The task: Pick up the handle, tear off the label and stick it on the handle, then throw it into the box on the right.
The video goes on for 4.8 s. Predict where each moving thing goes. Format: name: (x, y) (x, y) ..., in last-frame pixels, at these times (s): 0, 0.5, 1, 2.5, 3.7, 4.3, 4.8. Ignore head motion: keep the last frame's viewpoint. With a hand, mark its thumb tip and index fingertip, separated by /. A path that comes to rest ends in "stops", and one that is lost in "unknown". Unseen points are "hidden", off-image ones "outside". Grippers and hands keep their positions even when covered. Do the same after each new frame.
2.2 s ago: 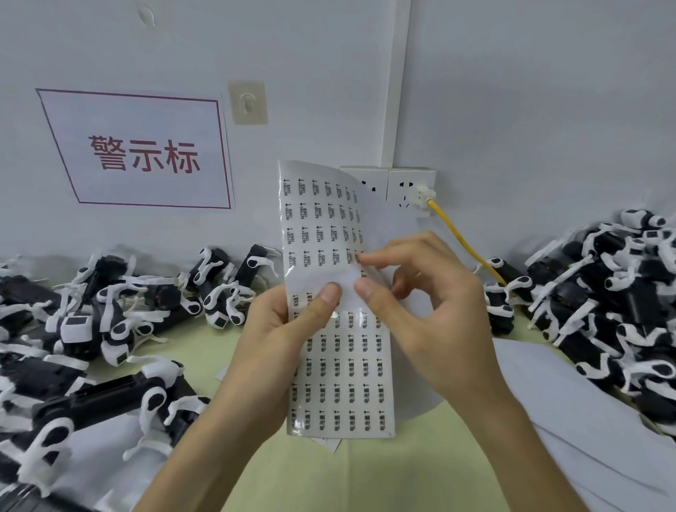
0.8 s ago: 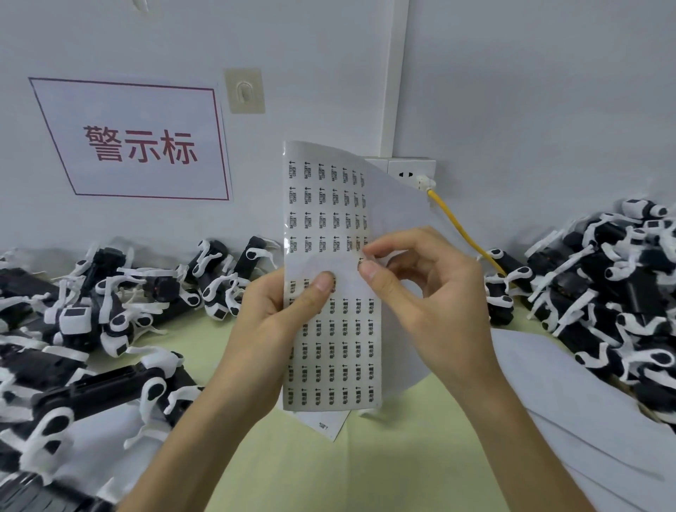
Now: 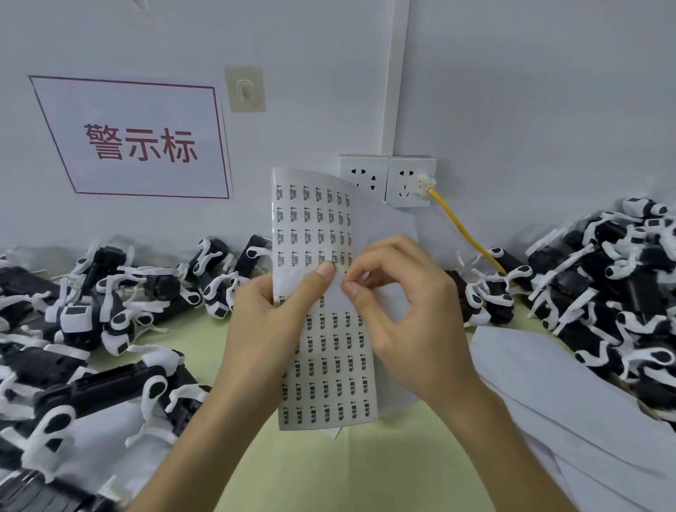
white label sheet: (333, 298) (324, 288) (338, 274) (345, 282) (324, 260) (237, 329) (237, 329)
small white printed label: (350, 269) (338, 266) (363, 271) (367, 268) (389, 253) (361, 268) (347, 276)
left hand: (331, 267)/(339, 283) (321, 257)/(332, 266) (344, 290)/(351, 259) (337, 286)/(342, 263) (281, 269)/(265, 233) (348, 281)/(369, 281) (338, 289)/(349, 297)
right hand: (349, 280)/(349, 282) (337, 283)/(342, 259) (360, 283)/(367, 283) (374, 272)/(371, 275) (398, 250)/(396, 241) (368, 270)/(368, 251) (354, 281)/(346, 270)

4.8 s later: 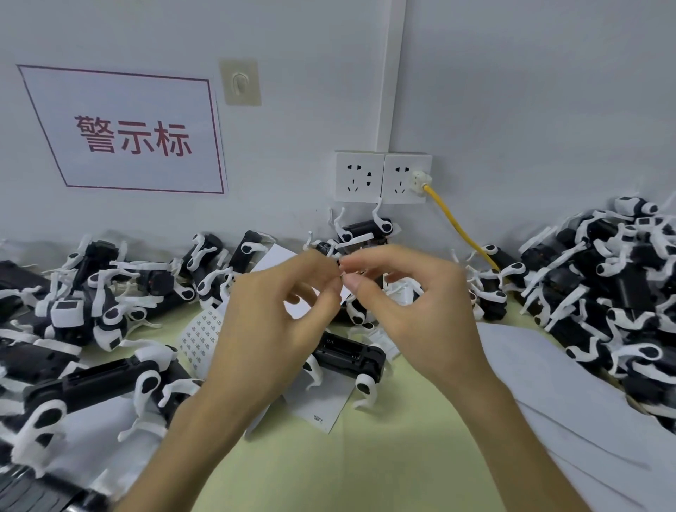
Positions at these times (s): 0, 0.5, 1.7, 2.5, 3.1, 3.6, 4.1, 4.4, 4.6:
black and white robot-dog-shaped handle: (346, 356) (346, 356) (330, 293) (333, 296) (328, 295) (327, 296) (330, 293) (341, 295) (333, 300)
small white printed label: (342, 270) (360, 276) (366, 272) (348, 280) (342, 281) (342, 281) (346, 280) (349, 272) hidden
left hand: (333, 284)/(344, 291) (336, 292)/(362, 272) (349, 288)/(362, 284) (363, 307)/(346, 283) (361, 300)/(337, 280) (360, 302)/(337, 286) (355, 315)/(339, 291) (363, 286)/(369, 286) (345, 260)/(359, 299)
right hand: (349, 276)/(341, 264) (364, 281)/(366, 286) (363, 278)/(365, 280) (349, 275)/(348, 285) (344, 275)/(340, 283) (342, 274)/(341, 280) (345, 275)/(366, 298) (353, 265)/(358, 296) (353, 271)/(357, 300)

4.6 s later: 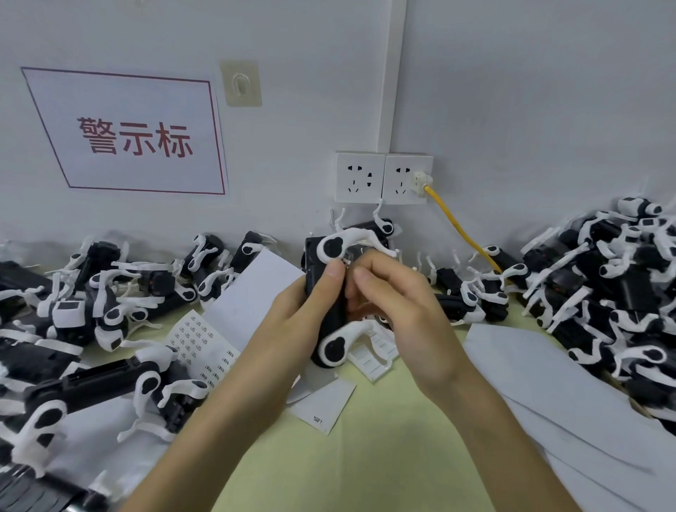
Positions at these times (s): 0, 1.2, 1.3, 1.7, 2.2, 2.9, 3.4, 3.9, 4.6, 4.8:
white label sheet: (230, 329) (230, 329) (230, 329) (230, 329) (230, 329) (230, 329) (260, 347) (283, 333) (271, 281) (305, 214)
black and white robot-dog-shaped handle: (330, 301) (314, 307) (315, 307) (318, 309) (319, 313) (544, 186) hidden hidden hidden hidden
left hand: (343, 261)/(358, 300) (314, 277)/(342, 319) (317, 275)/(344, 315) (337, 298)/(351, 310) (342, 332)/(318, 340) (275, 301)/(258, 281) (234, 368)/(259, 353) (280, 325)/(285, 320) (261, 248)/(263, 233) (248, 260)/(255, 257)
right hand: (351, 272)/(355, 301) (322, 291)/(324, 312) (324, 290)/(325, 312) (330, 285)/(333, 311) (418, 258)/(407, 277) (605, 228)/(543, 224) (505, 237)/(483, 233) (312, 351)/(337, 313) (352, 300)/(333, 265) (387, 267)/(383, 235)

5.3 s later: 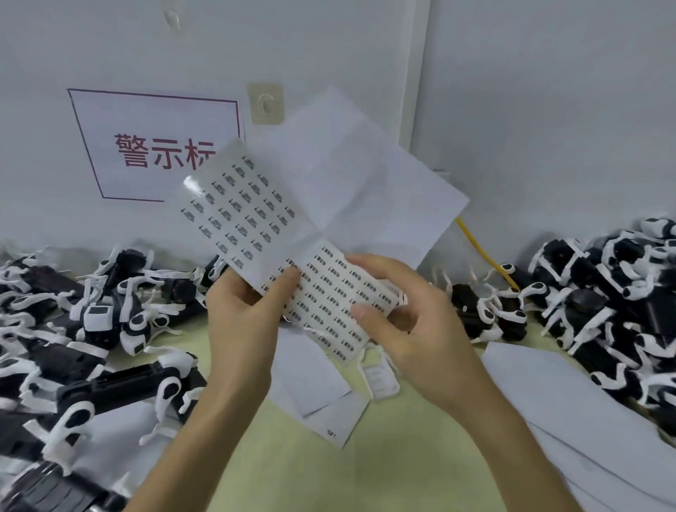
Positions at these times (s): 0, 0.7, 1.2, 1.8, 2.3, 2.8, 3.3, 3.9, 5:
white label sheet: (312, 238) (362, 323) (353, 334) (346, 334) (353, 341) (348, 331) (345, 336) (343, 362) (397, 449)
small white printed label: hidden hidden hidden (349, 286) (354, 288) (376, 289) (360, 284) (367, 302) (394, 272)
left hand: (290, 271)/(287, 261) (349, 309)/(358, 288) (357, 304)/(360, 292) (345, 294)/(359, 289) (353, 318)/(360, 300) (349, 326)/(348, 299) (348, 293)/(349, 288) (360, 345)/(370, 302) (376, 341)/(338, 287)
right hand: (357, 304)/(349, 260) (358, 300)/(369, 262) (358, 306)/(358, 273) (352, 313)/(352, 280) (367, 295)/(362, 285) (387, 289)/(382, 291) (371, 300)/(367, 284) (368, 321)/(367, 299) (399, 284)/(399, 250)

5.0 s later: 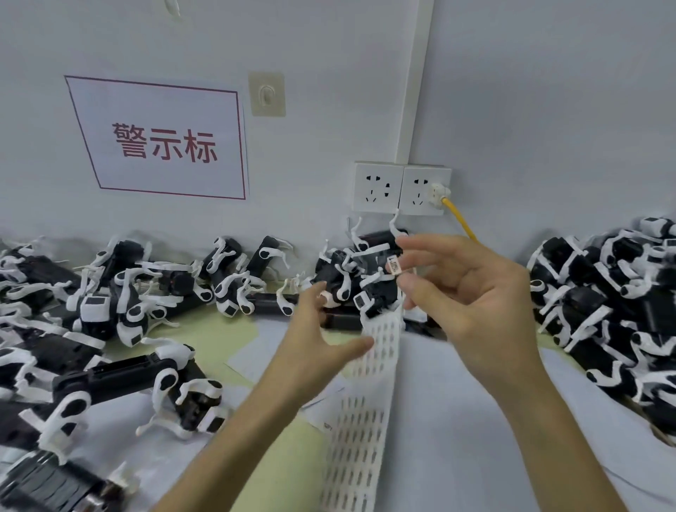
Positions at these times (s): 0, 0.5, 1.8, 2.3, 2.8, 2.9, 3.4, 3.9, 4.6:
black and white robot-dog-shaped handle: (118, 378) (118, 378) (118, 378) (118, 378) (99, 387) (102, 386) (107, 387) (284, 244) (324, 266)
small white printed label: (394, 265) (379, 278) (366, 283) (368, 285) (378, 279) (376, 279) (373, 280) (381, 263) (415, 207)
left hand: (374, 334)/(338, 281) (356, 282)/(372, 273) (362, 294)/(363, 292) (365, 291)/(366, 290) (226, 394)/(229, 357) (216, 391)/(221, 371) (208, 383)/(235, 369) (254, 259)/(258, 226) (359, 308)/(363, 275)
right hand: (399, 277)/(400, 242) (389, 278)/(385, 240) (370, 286)/(370, 268) (372, 285)/(370, 282) (381, 276)/(382, 278) (381, 278)/(380, 277) (376, 283)/(375, 283) (383, 272)/(377, 260) (376, 280)/(413, 210)

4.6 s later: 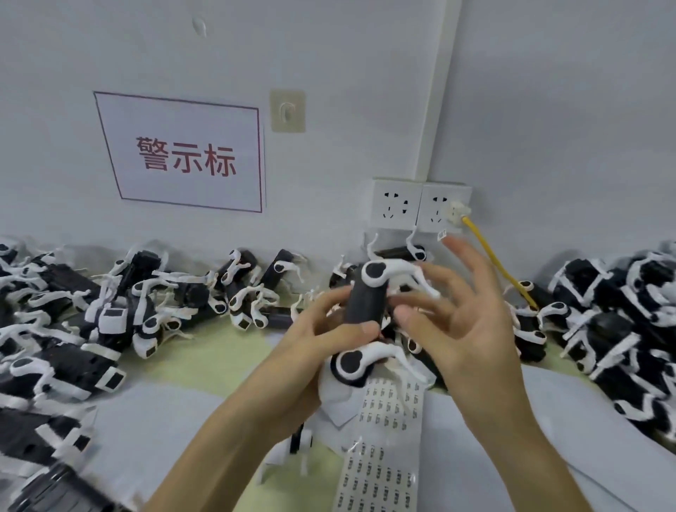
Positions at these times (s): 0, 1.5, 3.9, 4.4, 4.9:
black and white robot-dog-shaped handle: (363, 319) (404, 320) hidden (476, 428) (675, 228)
small white printed label: (441, 236) (391, 306) hidden hidden hidden
left hand: (382, 340)/(384, 303) (395, 334)/(364, 251) unknown
right hand: (399, 310)/(438, 240) (393, 305)/(390, 307) (453, 310)/(446, 328) (430, 372)/(401, 331) (659, 259)/(578, 261)

